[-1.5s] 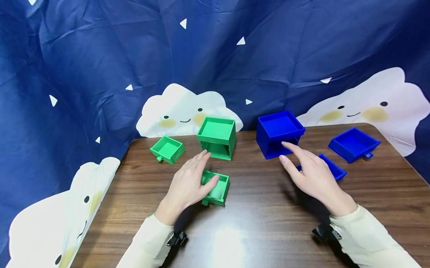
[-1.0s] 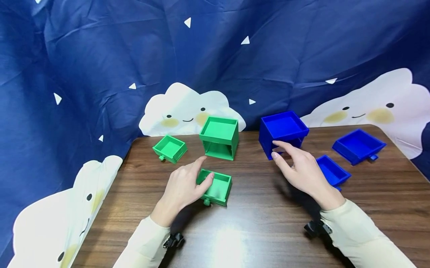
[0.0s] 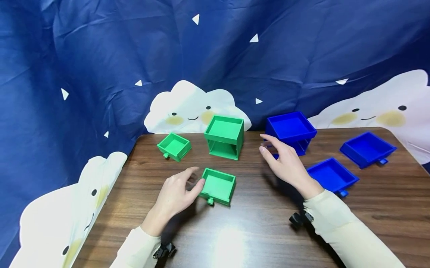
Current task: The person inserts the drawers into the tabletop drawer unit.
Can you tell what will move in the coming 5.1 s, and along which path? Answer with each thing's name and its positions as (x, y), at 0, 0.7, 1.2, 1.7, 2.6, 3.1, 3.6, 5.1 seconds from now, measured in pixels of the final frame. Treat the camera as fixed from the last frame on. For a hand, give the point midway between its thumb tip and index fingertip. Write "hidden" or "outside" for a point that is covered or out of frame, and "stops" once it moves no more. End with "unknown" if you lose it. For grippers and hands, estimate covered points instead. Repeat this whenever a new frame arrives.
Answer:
small green plastic drawer: (217, 186) (217, 186) (217, 186) (217, 186) (215, 186) (215, 186) (215, 186) (214, 178)
left hand: (206, 174) (201, 184) (204, 192) (207, 199) (216, 204) (218, 205) (219, 204) (217, 192)
right hand: (265, 141) (255, 136) (250, 132) (246, 128) (242, 126) stops

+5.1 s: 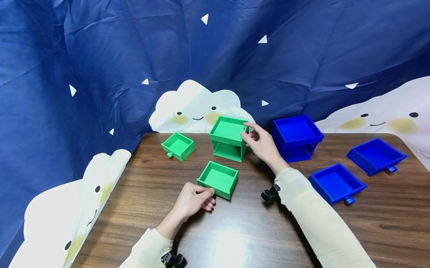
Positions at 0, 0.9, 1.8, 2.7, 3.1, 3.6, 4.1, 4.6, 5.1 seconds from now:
small green plastic drawer: (218, 179) (219, 171) (222, 167) (223, 164) (223, 162) (222, 161) (223, 162) (222, 160) (223, 158)
left hand: (220, 193) (222, 185) (225, 181) (226, 177) (227, 175) (226, 175) (227, 175) (226, 173) (228, 171)

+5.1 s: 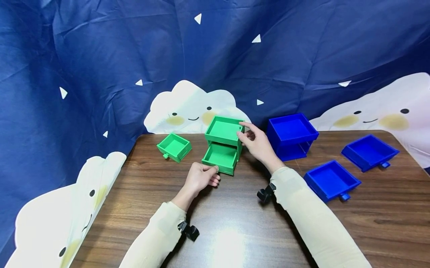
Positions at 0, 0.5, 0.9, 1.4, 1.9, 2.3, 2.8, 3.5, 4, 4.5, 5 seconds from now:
small green plastic drawer: (220, 158) (221, 155) (221, 154) (222, 152) (223, 150) stops
left hand: (225, 171) (226, 168) (226, 166) (227, 164) (228, 162) (229, 160) (230, 158) (226, 160) (220, 163) (216, 164) (212, 166)

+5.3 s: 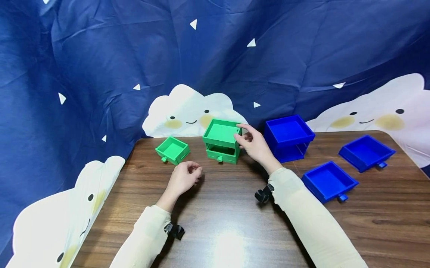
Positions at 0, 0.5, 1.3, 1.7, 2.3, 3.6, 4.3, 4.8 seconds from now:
left hand: (206, 169) (200, 169) (189, 165) (183, 165) (175, 162) (169, 158) (172, 160) (174, 161)

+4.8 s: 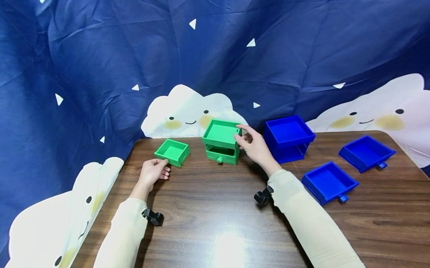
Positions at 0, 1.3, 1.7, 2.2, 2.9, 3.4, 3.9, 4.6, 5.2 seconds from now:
small green plastic drawer: (173, 153) (177, 154) (177, 154) (182, 155) (188, 156) (192, 158) (196, 158) (201, 160) (207, 160)
left hand: (174, 162) (178, 163) (180, 163) (184, 164) (190, 167) (194, 169) (197, 170) (203, 172) (209, 172)

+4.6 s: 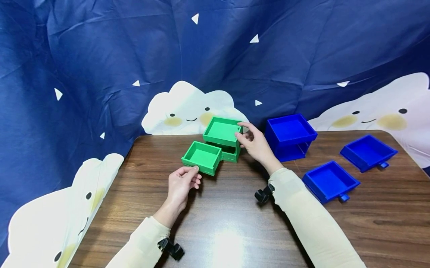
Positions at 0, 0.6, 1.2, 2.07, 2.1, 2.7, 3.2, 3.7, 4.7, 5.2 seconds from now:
small green plastic drawer: (202, 158) (208, 158) (212, 158) (215, 157) (215, 157) (215, 157) (216, 156) (216, 155) (218, 151) (219, 148)
left hand: (204, 170) (209, 170) (213, 170) (216, 170) (216, 170) (217, 170) (219, 168) (218, 167) (222, 161) (224, 158)

